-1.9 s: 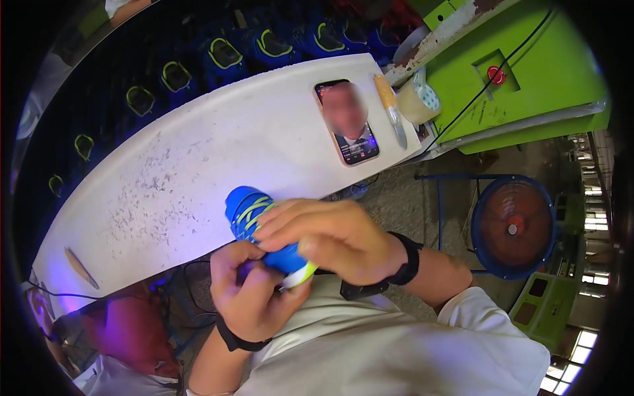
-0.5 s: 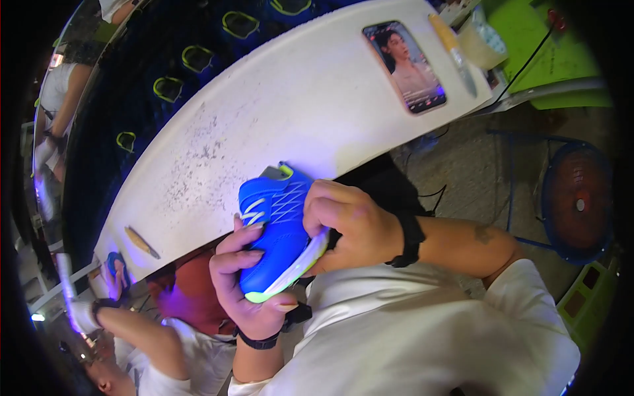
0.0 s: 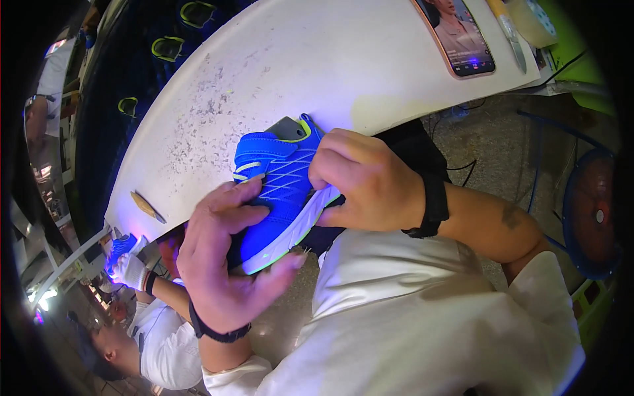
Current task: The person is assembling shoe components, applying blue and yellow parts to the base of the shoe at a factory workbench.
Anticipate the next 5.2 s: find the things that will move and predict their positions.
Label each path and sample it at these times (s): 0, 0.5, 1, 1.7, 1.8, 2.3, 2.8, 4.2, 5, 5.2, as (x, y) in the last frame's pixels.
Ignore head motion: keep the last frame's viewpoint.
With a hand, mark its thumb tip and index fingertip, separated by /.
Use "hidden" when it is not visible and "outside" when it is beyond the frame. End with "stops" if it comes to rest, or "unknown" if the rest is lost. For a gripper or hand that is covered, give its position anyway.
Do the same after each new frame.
blue shoe upper: (277, 190) (236, 182) (208, 146) (212, 190) (214, 190) (243, 116) (255, 214) hidden hidden hidden
white and neon-yellow sole: (295, 233) (256, 211) (244, 133) (240, 128) (212, 136) (262, 86) (279, 249) hidden hidden hidden
left hand: (302, 250)/(255, 218) (239, 212)/(206, 194) (279, 169)/(194, 113) (243, 205)/(216, 163) (255, 202)/(222, 160) (280, 140)/(223, 107) (290, 306)/(213, 207) (232, 182)/(194, 164) (223, 160)/(189, 143) (218, 154)/(187, 140)
right hand: (319, 212)/(325, 186) (268, 207)/(264, 180) (148, 71)/(177, 90) (243, 149)/(187, 83) (228, 181)/(164, 108) (171, 71)/(165, 75) (303, 226)/(256, 153) unknown

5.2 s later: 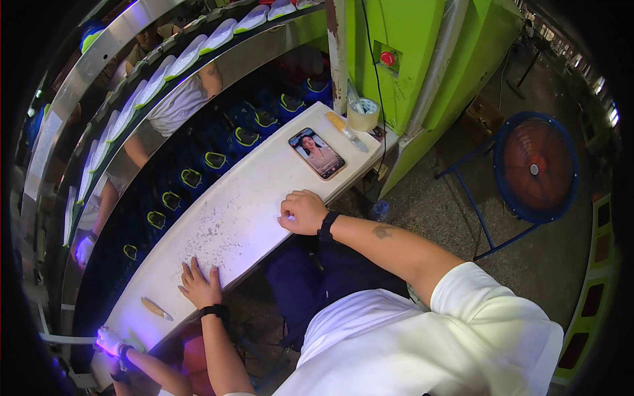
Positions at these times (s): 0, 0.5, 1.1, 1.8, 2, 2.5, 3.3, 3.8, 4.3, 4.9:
blue shoe upper: (172, 202) (172, 202) (172, 202) (172, 202) (172, 202) (182, 212) (208, 234) (212, 220) (251, 217) (261, 227)
white and neon-yellow sole: hidden hidden hidden hidden hidden (139, 96) (78, 147) (284, 208) (267, 232) (287, 248)
right hand: (282, 220)/(289, 217) (286, 216)/(288, 214) (382, 282)/(380, 292) (390, 246)/(391, 256) (416, 201)/(414, 207) (309, 103)/(314, 104) (106, 140)/(105, 134) (285, 209)/(281, 200) (268, 233)/(273, 232) (287, 254)/(292, 235)

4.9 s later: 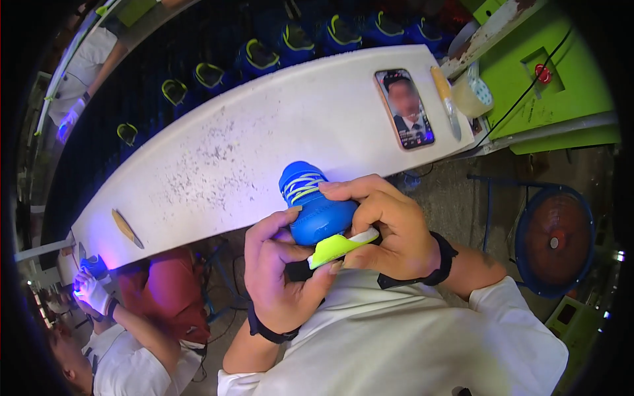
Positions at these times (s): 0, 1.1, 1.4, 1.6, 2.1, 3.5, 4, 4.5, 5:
blue shoe upper: (315, 206) (329, 210) (342, 190) (353, 178) (279, 228) (261, 231) (253, 173) (219, 218) (226, 210)
white and neon-yellow sole: (339, 247) (363, 252) (378, 225) (379, 209) (297, 253) (275, 251) (294, 170) (234, 198) (239, 180)
left hand: (334, 259)/(305, 251) (352, 259)/(324, 262) (352, 231)/(337, 221) (355, 216)/(337, 209) (285, 268)/(238, 231) (272, 275)/(240, 238) (291, 208)/(221, 142) (260, 231)/(230, 193) (265, 226)/(231, 196)
right hand: (342, 266)/(355, 233) (363, 255)/(337, 207) (403, 177)/(364, 188) (406, 172)/(375, 171) (301, 267)/(277, 221) (286, 249)/(285, 222) (264, 98)/(251, 120) (235, 234)/(211, 206) (241, 212)/(204, 159)

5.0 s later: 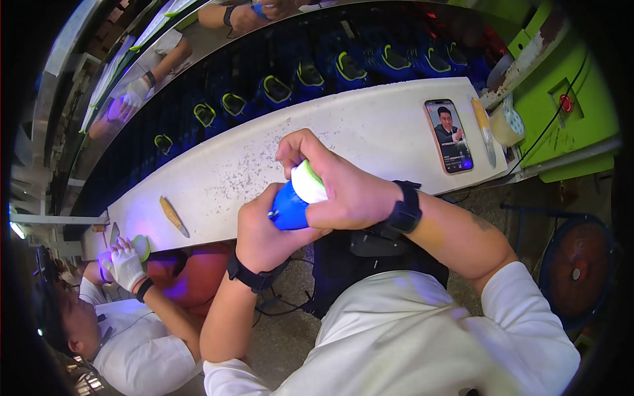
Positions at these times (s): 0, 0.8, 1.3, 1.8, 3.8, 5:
blue shoe upper: (291, 208) (297, 225) hidden hidden hidden hidden
white and neon-yellow sole: (309, 182) (306, 248) hidden hidden hidden hidden
blue shoe upper: (235, 106) (235, 106) (216, 106) (231, 101) (402, 203) (376, 199)
white and neon-yellow sole: hidden hidden outside (153, 43) (382, 259) (422, 253)
left hand: (325, 226)/(296, 197) (306, 252)/(280, 223) (222, 110)/(216, 116) (232, 112)/(230, 100) (381, 266)/(356, 258) (408, 254)/(391, 250)
right hand: (310, 209)/(283, 158) (329, 246)/(305, 195) unknown

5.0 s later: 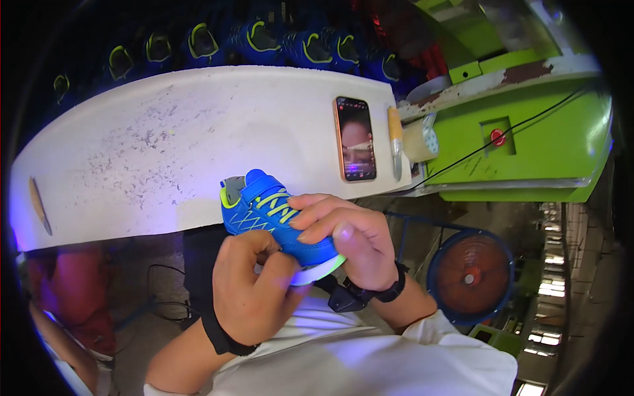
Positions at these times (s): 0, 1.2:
blue shoe upper: (272, 218) (213, 242)
white and neon-yellow sole: (317, 271) (212, 283)
left hand: (303, 277)/(283, 275) (215, 329)/(162, 270)
right hand: (327, 242)/(297, 239) (246, 293)/(242, 247)

